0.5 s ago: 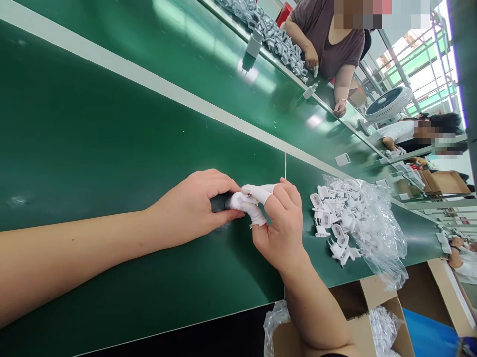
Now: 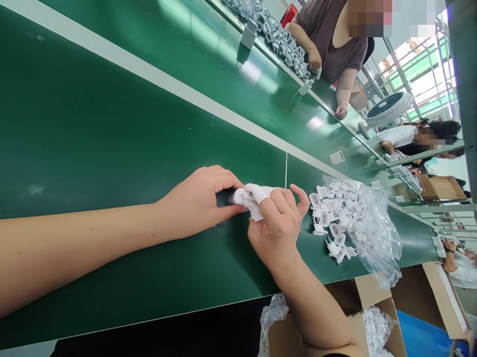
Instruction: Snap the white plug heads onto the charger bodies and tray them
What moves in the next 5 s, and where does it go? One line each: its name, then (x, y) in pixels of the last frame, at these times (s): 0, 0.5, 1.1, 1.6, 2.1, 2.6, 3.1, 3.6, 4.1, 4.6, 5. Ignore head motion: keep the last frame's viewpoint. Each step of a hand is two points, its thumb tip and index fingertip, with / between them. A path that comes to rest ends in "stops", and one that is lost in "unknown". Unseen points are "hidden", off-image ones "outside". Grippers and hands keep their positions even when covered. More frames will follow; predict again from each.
white charger body: (236, 198) (247, 200) (248, 205) (281, 179) (259, 53) (304, 68) (304, 68) (304, 68) (304, 68) (304, 68) hidden
white two-pin plug head: (244, 196) (243, 203) (244, 207) (290, 163) (275, 30) (322, 45) (322, 45) (322, 45) (322, 45) hidden hidden
white charger body: (337, 158) (337, 158) (337, 158) (337, 158) (337, 158) (337, 158) (246, 137) (220, 189) (233, 201) stops
white two-pin plug head: (296, 220) (296, 220) (296, 220) (291, 219) (291, 180) (319, 187) (345, 186) (321, 220) (276, 210) (259, 210) (250, 207)
left hand: (245, 204)/(243, 198) (233, 195)/(249, 191) (235, 202)/(252, 197) (241, 170)/(228, 155) (225, 69)/(208, 59) (293, 135)/(287, 114) (287, 154)/(278, 143) (250, 218)/(240, 192) (245, 213)/(243, 201) stops
right hand: (263, 204)/(250, 208) (239, 207)/(250, 177) (243, 210)/(252, 184) (289, 222)/(295, 206) (277, 186)/(277, 165) (302, 177)/(298, 169) (314, 170)/(310, 172) (280, 203)/(275, 188) (266, 206)/(263, 199) (258, 205)/(250, 197) (259, 205)/(249, 207)

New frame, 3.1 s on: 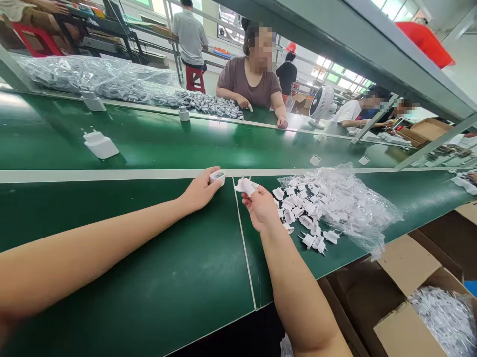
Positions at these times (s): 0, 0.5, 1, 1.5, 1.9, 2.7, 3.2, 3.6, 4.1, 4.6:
white charger body: (217, 178) (155, 242) (148, 241) (147, 244) (147, 245) (146, 249) (138, 248) (108, 252) (133, 236) (129, 148)
white two-pin plug head: (243, 185) (169, 225) (160, 233) (148, 239) (162, 239) (148, 245) (138, 242) (118, 257) (135, 228) (124, 139)
left hand: (226, 178)/(222, 172) (187, 248)/(187, 229) (183, 246)/(191, 236) (183, 248)/(194, 236) (182, 248)/(193, 238) (180, 244)/(193, 238) (179, 244)/(191, 235) (156, 242)/(175, 231) (171, 234)/(173, 222) (153, 152)/(142, 146)
right hand: (237, 182)/(241, 184) (182, 225)/(195, 214) (190, 232)/(174, 228) (184, 234)/(164, 232) (195, 233)/(183, 239) (181, 236)/(168, 238) (173, 244)/(179, 216) (174, 240)/(173, 230) (203, 211)/(213, 194) (268, 200)/(267, 191)

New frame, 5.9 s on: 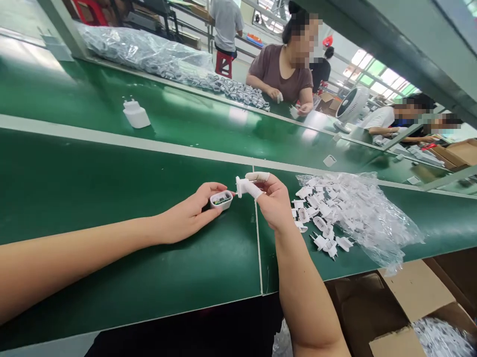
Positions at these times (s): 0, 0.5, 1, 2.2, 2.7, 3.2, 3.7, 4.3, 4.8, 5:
white charger body: (221, 200) (192, 212) (171, 208) (154, 210) (109, 188) (95, 185) (102, 188) (189, 186) (172, 121) (168, 120)
white two-pin plug head: (241, 186) (194, 205) (194, 208) (194, 212) (187, 209) (188, 216) (190, 215) (174, 175) (162, 107) (162, 105)
left hand: (222, 203)/(226, 188) (214, 221)/(216, 214) (211, 221)/(217, 217) (209, 221)/(215, 218) (189, 207)/(202, 198) (183, 209)/(195, 199) (189, 216)/(196, 197) (199, 197)/(190, 184) (181, 128)/(169, 119) (180, 118)/(162, 115)
right hand: (242, 182)/(245, 176) (216, 204)/(201, 198) (209, 208)/(200, 205) (218, 209)/(208, 210) (211, 208)/(197, 197) (206, 212)/(194, 198) (199, 214)/(190, 197) (256, 191)/(263, 180) (269, 198)/(264, 184) (264, 197)/(261, 179)

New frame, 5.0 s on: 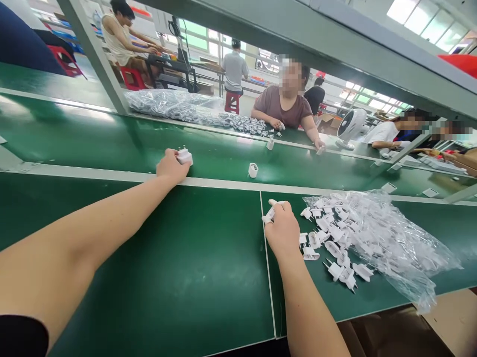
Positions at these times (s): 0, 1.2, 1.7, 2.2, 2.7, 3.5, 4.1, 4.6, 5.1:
white charger body: (186, 159) outside stops
white two-pin plug head: (183, 153) outside stops
white charger body: (253, 170) (195, 245) (183, 250) (181, 250) (179, 251) (144, 253) (126, 252) (144, 160) (122, 153)
white two-pin plug head: (270, 214) (180, 248) (159, 249) (166, 248) (172, 250) (145, 262) (89, 249) (134, 153) (114, 145)
left hand: (196, 156)/(181, 155) (219, 251)/(218, 234) (216, 254)/(221, 248) (215, 255)/(221, 250) (216, 254)/(219, 249) (195, 249)/(209, 238) (212, 247)/(200, 231) (176, 158)/(169, 155) (164, 154)/(146, 144)
right hand: (272, 222)/(268, 204) (226, 231)/(228, 214) (216, 242)/(204, 233) (216, 240)/(209, 238) (227, 242)/(214, 243) (217, 248)/(202, 241) (252, 238)/(245, 222) (281, 220)/(280, 216) (278, 221)/(276, 220)

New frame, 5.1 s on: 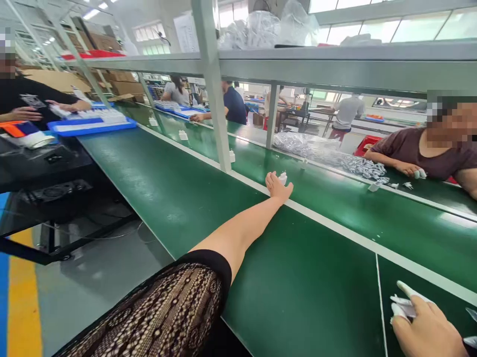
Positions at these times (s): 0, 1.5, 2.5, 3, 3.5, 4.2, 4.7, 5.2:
white charger body: outside outside outside outside (377, 302) (330, 288) stops
white two-pin plug head: (406, 308) (349, 275) (356, 292) (372, 292) (393, 292) (342, 279) (335, 280) (331, 278)
left hand: (292, 182)/(282, 172) (347, 280)/(330, 273) (419, 261)/(396, 239) unknown
right hand: (400, 308)/(393, 303) (335, 282)/(342, 269) (332, 276)/(337, 277) unknown

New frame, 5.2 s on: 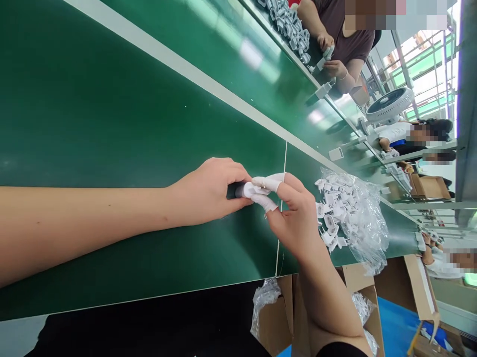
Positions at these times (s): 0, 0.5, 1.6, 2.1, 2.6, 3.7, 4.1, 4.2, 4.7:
white charger body: (247, 190) (243, 191) (276, 182) (281, 180) (272, 82) outside stops
white two-pin plug head: (253, 188) (245, 190) (283, 192) (292, 175) (278, 64) outside outside outside hidden
white charger body: (336, 154) (336, 154) (336, 154) (336, 154) (336, 154) (314, 133) (274, 207) (268, 205) (244, 196)
white two-pin plug head: hidden hidden hidden hidden (297, 191) (292, 181) (279, 180) (276, 183) (258, 185)
left hand: (252, 199)/(251, 195) (251, 199)/(250, 196) (247, 181)/(266, 178) (255, 178)/(247, 165) (267, 75)/(233, 70) (274, 131)/(275, 108) (232, 197)/(239, 168) (239, 199)/(236, 169) (243, 205)/(239, 192)
right hand: (261, 191)/(252, 183) (266, 190)/(254, 187) (262, 189)/(271, 171) (269, 182)/(284, 157) (299, 197)/(293, 181) (294, 174)/(291, 169) (277, 187)/(279, 167) (279, 184)/(273, 167) (258, 185)/(263, 176)

